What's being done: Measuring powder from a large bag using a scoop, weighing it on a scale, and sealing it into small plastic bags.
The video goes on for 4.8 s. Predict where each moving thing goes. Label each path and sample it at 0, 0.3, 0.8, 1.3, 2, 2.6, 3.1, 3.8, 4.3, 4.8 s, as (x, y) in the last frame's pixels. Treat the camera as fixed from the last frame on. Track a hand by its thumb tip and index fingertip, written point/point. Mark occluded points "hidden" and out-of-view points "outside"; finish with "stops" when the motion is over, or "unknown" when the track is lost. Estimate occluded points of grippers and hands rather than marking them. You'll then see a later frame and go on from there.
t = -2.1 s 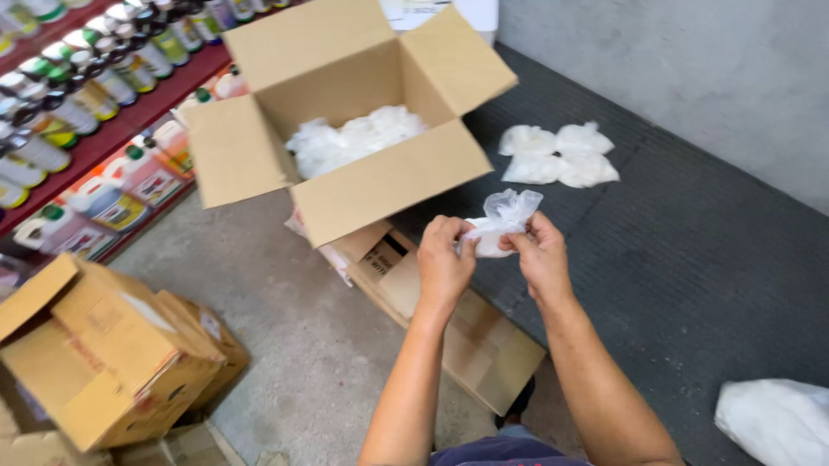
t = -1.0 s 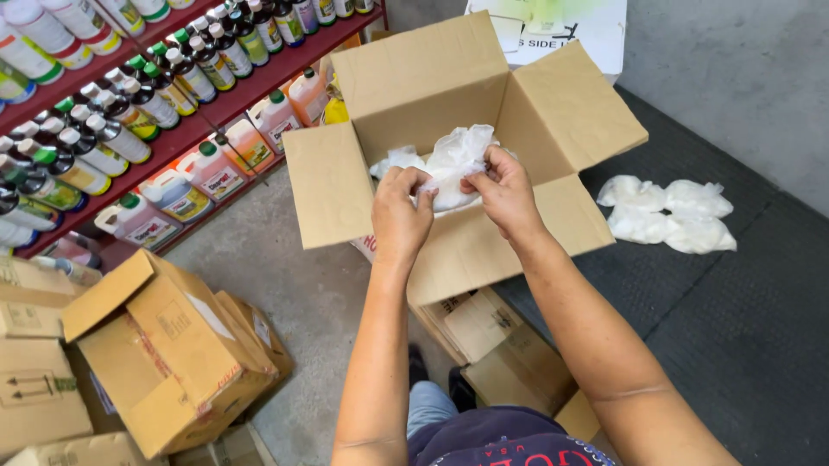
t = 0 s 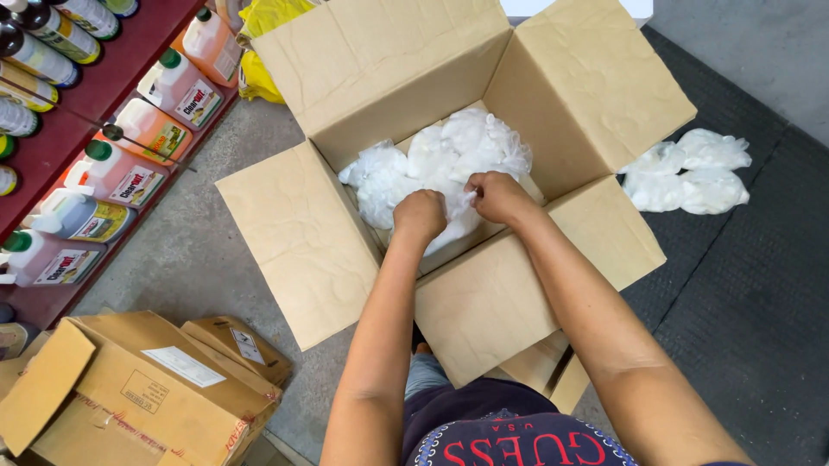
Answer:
small plastic bag of white powder: (455, 215) (457, 233) hidden hidden hidden hidden hidden hidden hidden hidden
small plastic bag of white powder: (712, 192) (712, 192) (712, 192) (712, 192) (712, 192) (712, 192) (712, 192) (712, 192) (718, 189) (779, 243)
left hand: (443, 218)/(439, 208) (452, 197)/(443, 186) (494, 222)/(487, 191) (574, 341)/(560, 292) outside/(748, 431) (799, 382)/(806, 343) (742, 280)/(738, 245) (673, 203)/(662, 169) (683, 199)/(684, 195) (751, 240)/(752, 231)
right hand: (474, 201)/(468, 192) (466, 188)/(462, 169) (497, 222)/(497, 196) (582, 330)/(611, 294) outside/(796, 456) (821, 389)/outside (798, 294)/(822, 265) (713, 200)/(728, 174) (714, 203)/(715, 194) (764, 238)/(763, 235)

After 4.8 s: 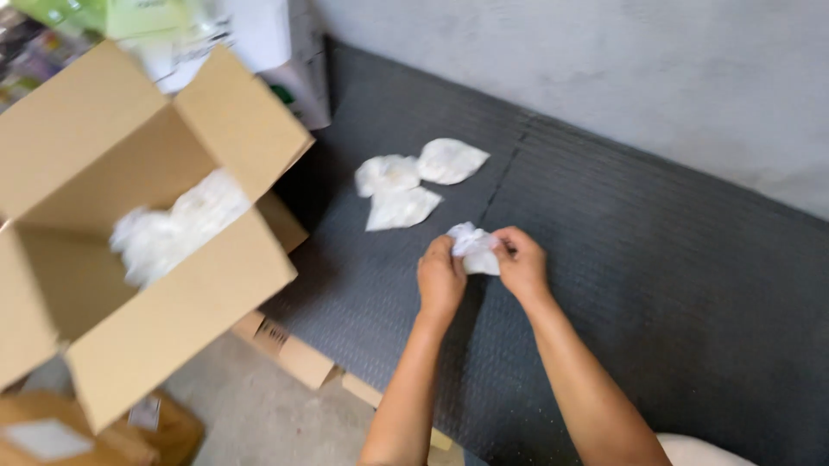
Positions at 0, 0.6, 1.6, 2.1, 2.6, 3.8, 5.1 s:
small plastic bag of white powder: (475, 250) (336, 377) outside (17, 328) (138, 298) hidden hidden
left hand: (458, 252)/(455, 244) (295, 441)/(279, 439) outside outside (98, 318)/(100, 304) (33, 356)/outside outside
right hand: (492, 242)/(491, 239) (364, 359)/(358, 354) (0, 417)/outside (21, 312)/(9, 311) (131, 292)/(125, 287) (73, 336)/(75, 313) outside

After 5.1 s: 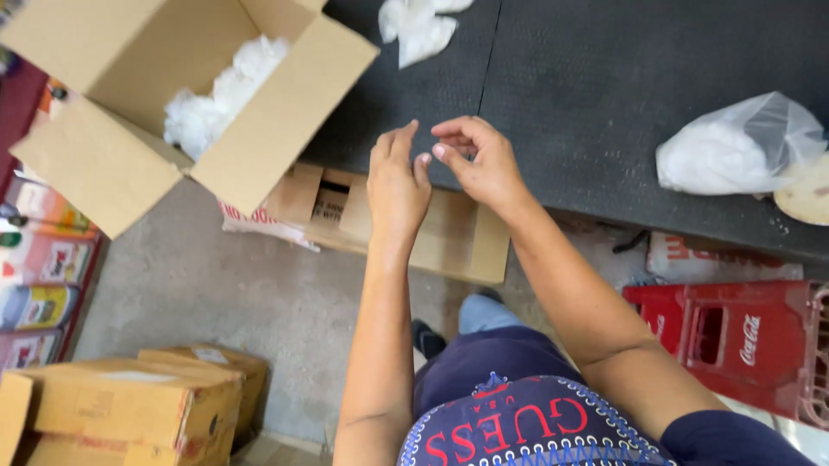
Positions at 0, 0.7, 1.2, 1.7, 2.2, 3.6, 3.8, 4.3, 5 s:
small plastic bag of white powder: (403, 14) (403, 14) (403, 14) (399, 11) outside (202, 51) (199, 47) (230, 67) (230, 81)
left hand: (422, 158)/(414, 122) (438, 30)/(425, 8) (407, 35)/(399, 23) (391, 25)/(391, 27) outside (168, 66)/(171, 51) (162, 55)/(169, 46) (200, 72)/(206, 71) (214, 84)/(200, 70)
right hand: (436, 149)/(436, 132) (452, 28)/(451, 16) (427, 12)/outside (413, 11)/outside outside (202, 18)/(196, 20) (193, 13)/(186, 16) (224, 47)/(224, 44) (219, 46)/(214, 43)

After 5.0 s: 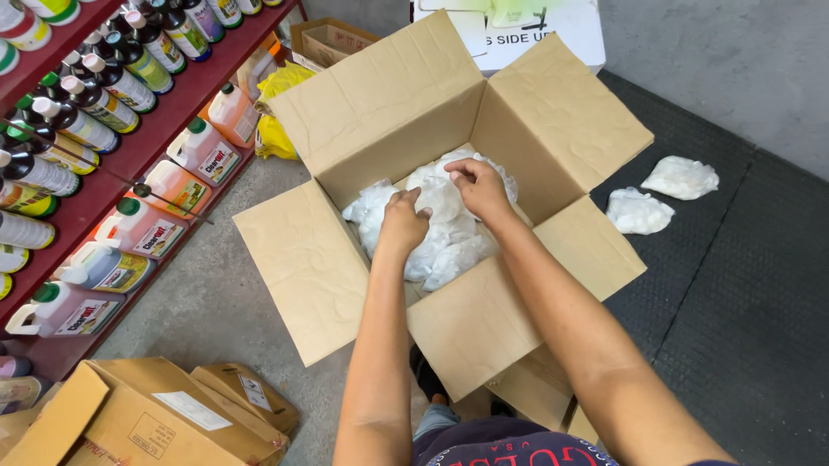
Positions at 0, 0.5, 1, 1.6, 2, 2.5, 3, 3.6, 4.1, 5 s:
small plastic bag of white powder: (639, 212) (639, 212) (639, 212) (639, 212) (639, 212) (632, 189) (614, 196) (632, 239) (680, 311) (506, 353)
left hand: (428, 211)/(418, 188) (529, 239)/(524, 196) (689, 339)/(711, 299) (672, 320)/(685, 286) (664, 266)/(660, 231) (621, 216)/(601, 182) (611, 206)/(598, 180) (630, 241)/(630, 236) (697, 334)/(693, 329) (501, 390)/(496, 386)
right hand: (452, 175)/(447, 169) (533, 212)/(527, 198) (692, 314)/(691, 294) (674, 303)/(676, 287) (685, 258)/(688, 245) (652, 205)/(655, 188) (621, 198)/(631, 178) (644, 233)/(639, 225) (681, 294)/(674, 287) (515, 324)/(508, 323)

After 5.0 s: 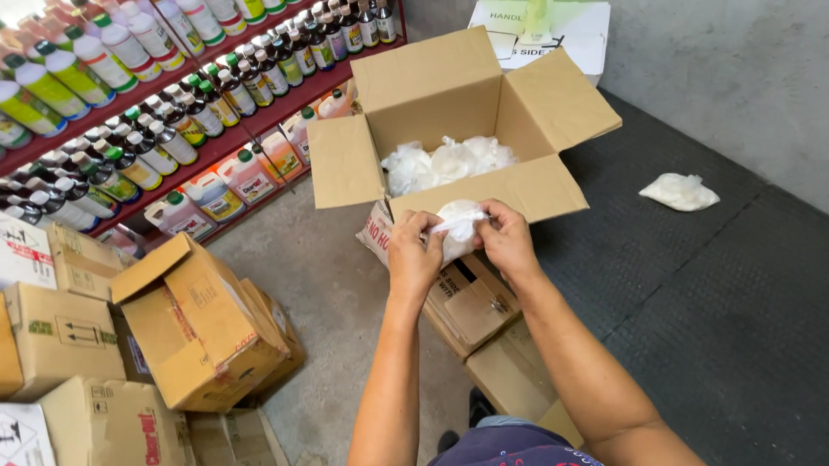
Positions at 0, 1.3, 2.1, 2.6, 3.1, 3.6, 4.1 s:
small plastic bag of white powder: (459, 228) (447, 145) (436, 145) stops
left hand: (443, 232)/(439, 227) (432, 136)/(432, 133) (452, 140)/(430, 116) (463, 198)/(436, 163) (461, 261)/(437, 221) (482, 341)/(458, 297) (630, 388)/(610, 337)
right hand: (473, 219)/(468, 216) (456, 135)/(458, 132) (454, 143)/(460, 127) (482, 188)/(490, 169) (484, 252)/(497, 225) (502, 336)/(518, 303) (632, 400)/(653, 364)

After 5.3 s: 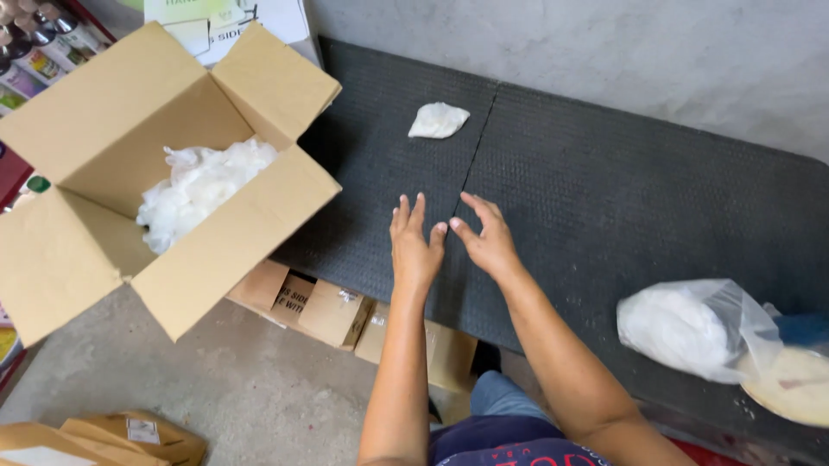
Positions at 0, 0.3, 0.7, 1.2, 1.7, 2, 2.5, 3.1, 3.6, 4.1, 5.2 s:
small plastic bag of white powder: (438, 122) (438, 122) (438, 122) (440, 118) (450, 130) (457, 169) (404, 182) (336, 223) (233, 149) (212, 145) (219, 164)
left hand: (440, 227)/(418, 196) (440, 182)/(420, 158) (440, 139)/(424, 112) (428, 127)/(429, 115) (430, 134)/(432, 127) (438, 160)/(436, 155) (379, 189)/(373, 186) (307, 245)/(301, 243) (197, 162)/(188, 153) (180, 152)/(185, 143) (206, 157)/(192, 134)
right hand: (454, 223)/(464, 195) (452, 173)/(460, 149) (458, 135)/(467, 114) (454, 126)/(453, 106) (467, 130)/(467, 128) (473, 171)/(473, 169) (433, 174)/(427, 171) (363, 197)/(354, 197) (263, 126)/(258, 126) (233, 122)/(231, 120) (222, 143)/(219, 127)

